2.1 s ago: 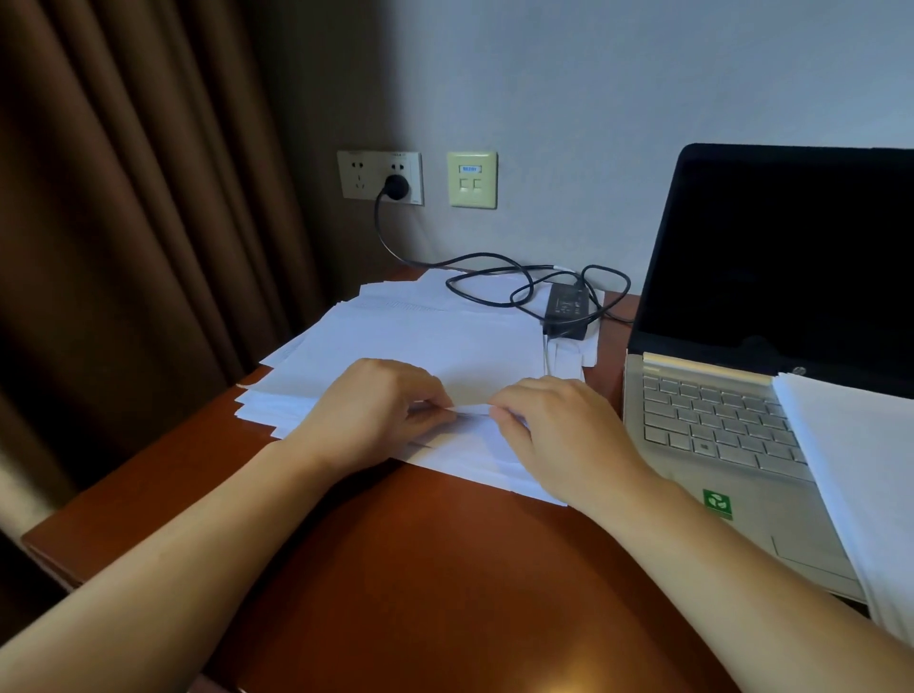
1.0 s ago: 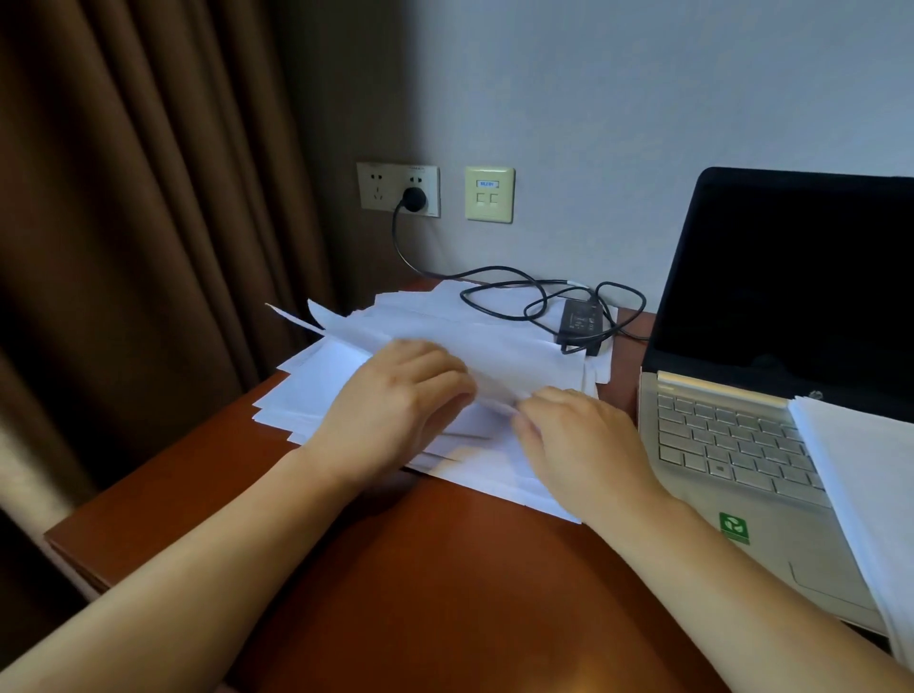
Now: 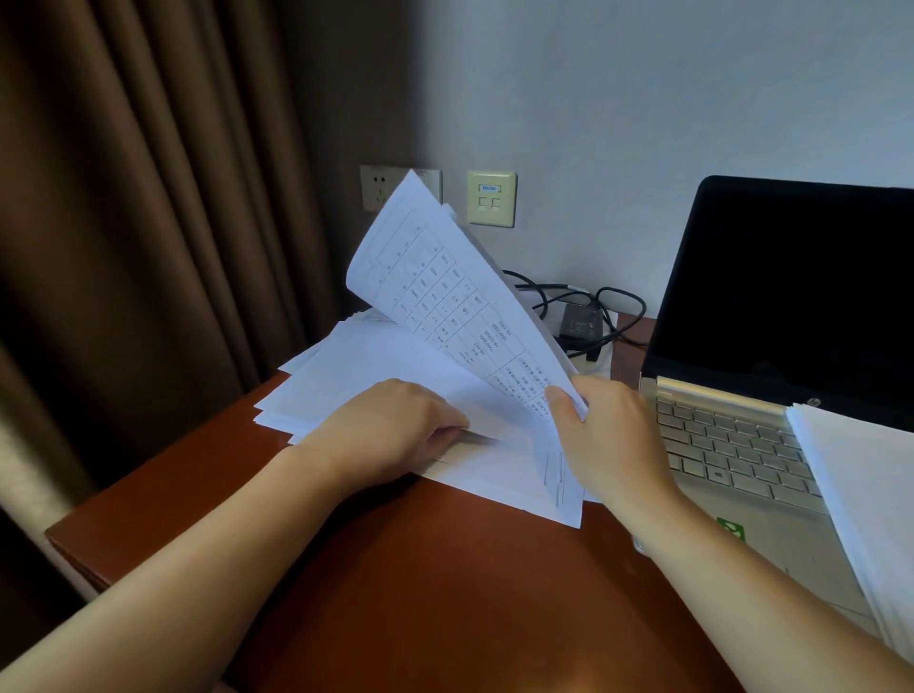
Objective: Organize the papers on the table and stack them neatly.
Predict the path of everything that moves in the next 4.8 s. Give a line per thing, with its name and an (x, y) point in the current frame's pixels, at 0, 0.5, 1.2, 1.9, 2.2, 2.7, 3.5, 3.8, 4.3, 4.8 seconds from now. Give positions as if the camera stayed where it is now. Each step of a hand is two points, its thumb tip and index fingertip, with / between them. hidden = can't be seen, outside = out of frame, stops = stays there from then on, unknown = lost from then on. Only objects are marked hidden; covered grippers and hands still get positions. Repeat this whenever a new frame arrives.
bundle of white paper sheets: (457, 300) (448, 324) (449, 317) (446, 319) (430, 340) (454, 295) (544, 356) (542, 394) (593, 244) (561, 266)
left hand: (466, 424)/(458, 433) (465, 422)/(461, 426) (476, 415)/(464, 398) (459, 431)/(460, 438) (451, 405)/(443, 416) (471, 371)/(473, 376) (473, 353)/(468, 345) (469, 374)/(472, 342) (482, 308)/(454, 234) (480, 296)/(439, 240)
right hand: (558, 385)/(572, 425) (543, 393)/(574, 432) (542, 398)/(585, 430) (546, 395)/(584, 431) (528, 398)/(576, 433) (544, 387)/(570, 424) (630, 375)/(613, 345) (625, 364)/(613, 340) (661, 297)/(664, 264) (651, 297)/(653, 251)

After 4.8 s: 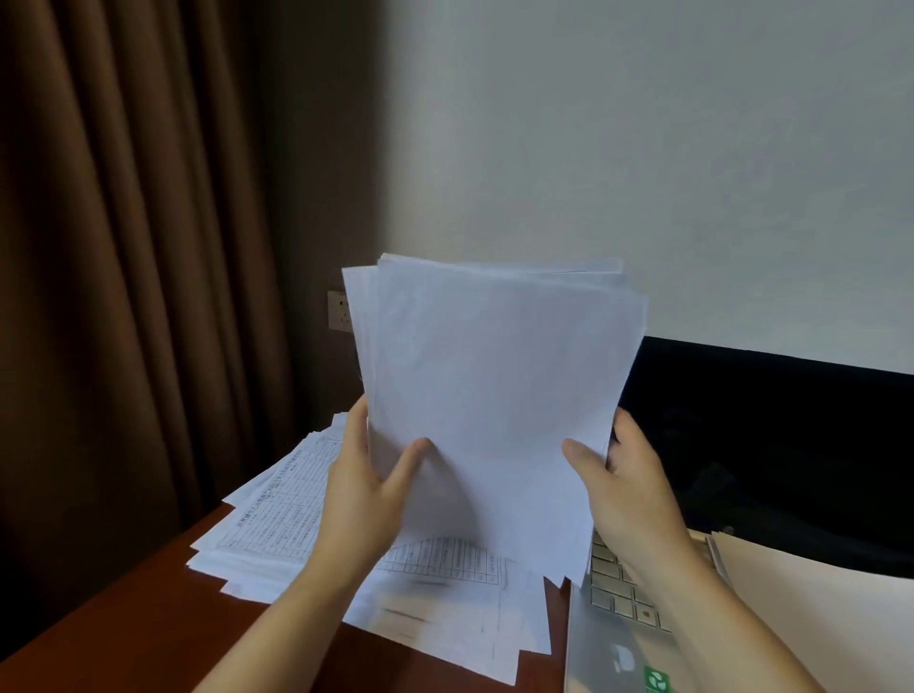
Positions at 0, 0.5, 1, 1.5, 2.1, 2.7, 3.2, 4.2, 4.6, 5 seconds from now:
bundle of white paper sheets: (493, 414) (492, 414) (496, 418) (485, 405) (490, 433) (811, 665) outside (714, 594) stops
bundle of printed paper sheets: (290, 512) (290, 512) (290, 512) (290, 512) (290, 512) (290, 512) (290, 512) (290, 512) (290, 512) (343, 511)
left hand: (422, 440)/(387, 387) (421, 442)/(384, 389) (416, 435)/(379, 374) (407, 433)/(399, 409) (414, 432)/(411, 406) (643, 560)/(659, 577) (808, 678)/outside (557, 597)/(516, 601) (404, 588)/(403, 518) (393, 550)/(385, 559)
right hand: (569, 444)/(567, 405) (545, 450)/(558, 404) (552, 448)/(567, 399) (536, 460)/(539, 423) (517, 464)/(512, 442) (898, 608)/(886, 590) outside (772, 631)/(754, 623) (447, 593)/(440, 553) (427, 569)/(427, 545)

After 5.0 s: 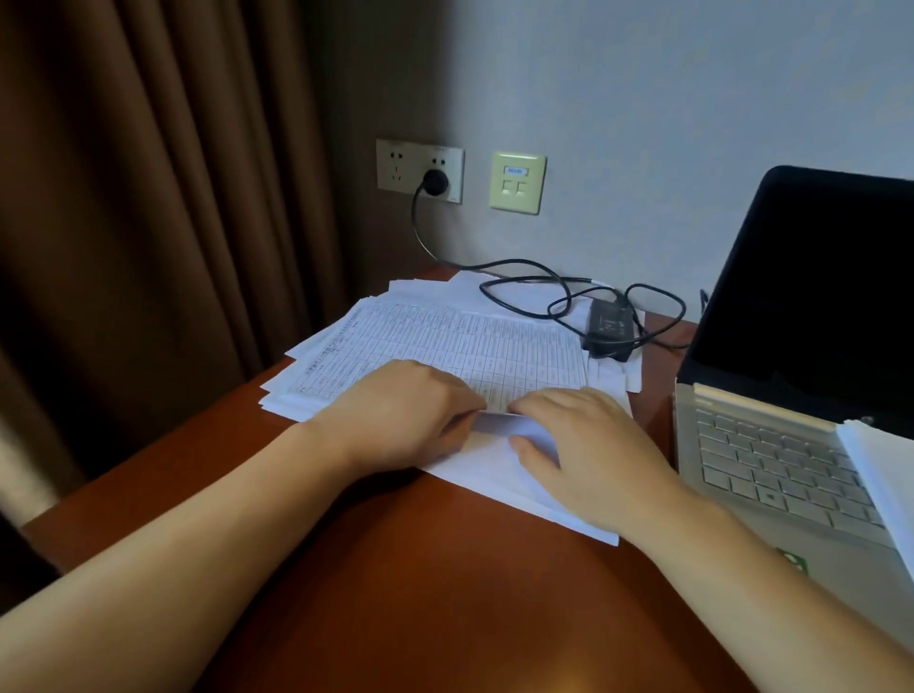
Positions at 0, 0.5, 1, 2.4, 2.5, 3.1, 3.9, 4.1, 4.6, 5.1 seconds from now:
bundle of printed paper sheets: (436, 357) (446, 362) (450, 354) (475, 287) (476, 290) (460, 311) (453, 340) (445, 342) (449, 327) (470, 293)
left hand: (475, 412)/(463, 421) (484, 421)/(476, 417) (472, 408)/(465, 401) (478, 425)/(468, 408) (464, 416)/(473, 401) (476, 433)/(473, 393) (472, 410)/(458, 418) (475, 432)/(461, 417) (464, 411)/(469, 417) (480, 380)/(476, 351)
right hand: (513, 433)/(508, 410) (526, 413)/(527, 429) (523, 405)/(532, 423) (572, 378)/(598, 415) (576, 378)/(603, 418) (559, 388)/(577, 421) (546, 397)/(576, 427) (545, 397)/(571, 425) (549, 393)/(578, 422) (550, 384)/(582, 416)

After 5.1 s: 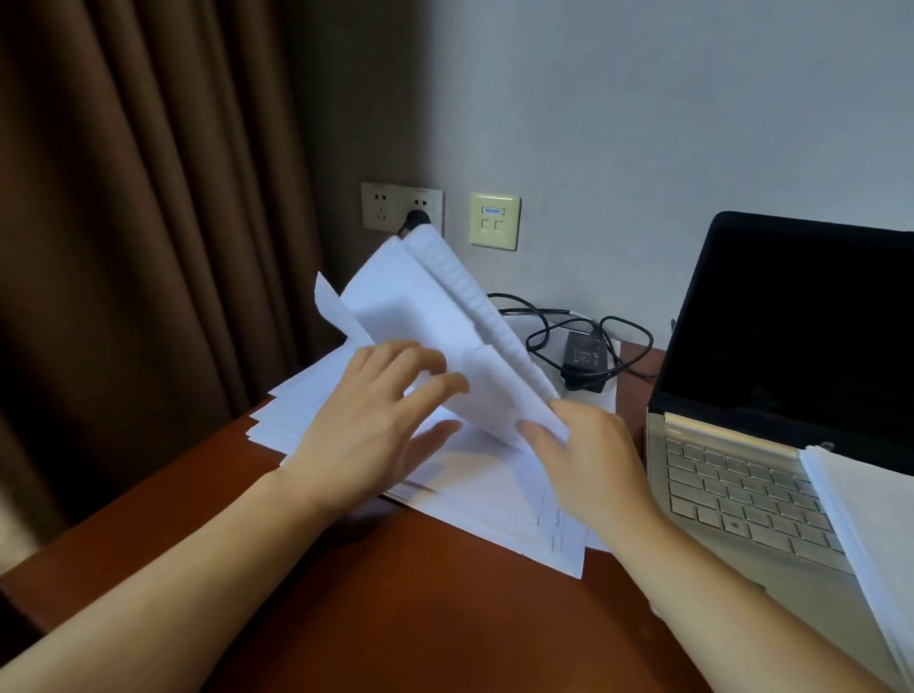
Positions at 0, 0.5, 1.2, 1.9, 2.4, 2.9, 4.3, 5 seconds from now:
bundle of printed paper sheets: (450, 329) (478, 332) (489, 310) (463, 324) (461, 313) (573, 338) (570, 302) (569, 289)
left hand: (455, 417)/(451, 389) (465, 487)/(447, 468) (436, 439)/(442, 445) (448, 441)/(436, 449) (452, 387)/(453, 352) (513, 337)/(515, 333) (488, 297)/(449, 246) (496, 323)/(490, 316)
right hand: (523, 418)/(554, 449) (559, 403)/(559, 418) (571, 393)/(557, 402) (526, 409)/(515, 421) (545, 392)/(567, 420) (654, 339)/(651, 304) (622, 326)/(660, 287) (597, 340)/(600, 324)

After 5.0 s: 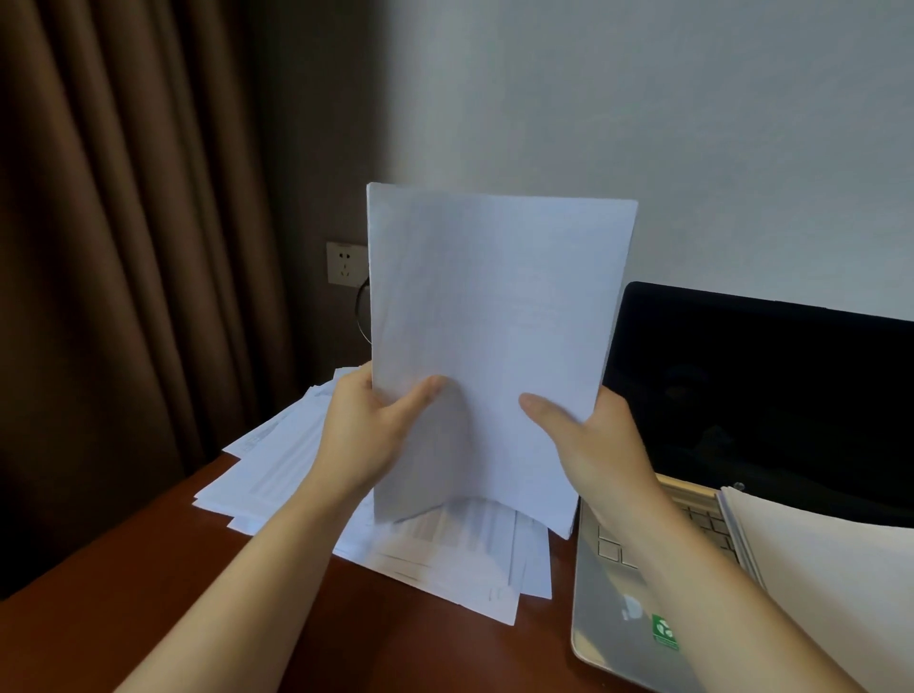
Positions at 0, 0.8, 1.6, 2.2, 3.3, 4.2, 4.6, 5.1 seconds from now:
bundle of printed paper sheets: (488, 357) (659, 523) outside (794, 578) stops
bundle of paper sheets with printed tables: (278, 464) (278, 464) (278, 464) (278, 464) (396, 470) (416, 472) (417, 444) (409, 465)
left hand: (435, 382)/(430, 376) (554, 466)/(565, 486) (789, 622)/(776, 664) (539, 602)/(532, 553) (409, 505)/(409, 510) (407, 471)/(398, 459) (428, 557)/(430, 510) (407, 524)/(427, 518)
right hand: (523, 398)/(524, 384) (781, 482)/(779, 502) outside (729, 576)/(712, 570) (459, 512)/(459, 517) (514, 552)/(453, 525) (486, 491)/(479, 485) (438, 526)/(459, 503)

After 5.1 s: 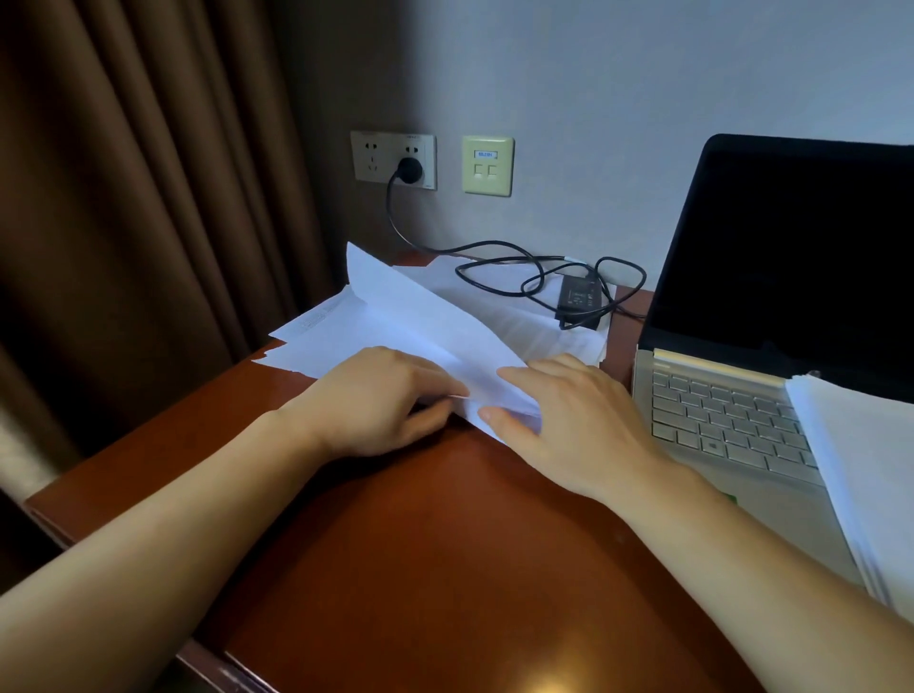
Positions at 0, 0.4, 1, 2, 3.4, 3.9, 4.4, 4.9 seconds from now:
bundle of paper sheets with printed tables: (457, 326) (461, 334) (473, 336) (467, 336) (493, 297) (510, 400) (560, 272) (558, 365)
left hand: (453, 402)/(471, 400) (451, 393)/(442, 397) (467, 377)/(439, 366) (450, 376)/(446, 374) (453, 249)/(441, 291) (523, 284)/(539, 297) (446, 234)/(485, 259) (445, 323)/(443, 321)
right hand: (485, 403)/(504, 386) (497, 394)/(498, 404) (514, 384)/(533, 398) (503, 387)/(513, 389) (573, 346)/(577, 362) (519, 373)/(520, 363) (628, 284)/(599, 249) (656, 371)/(632, 344)

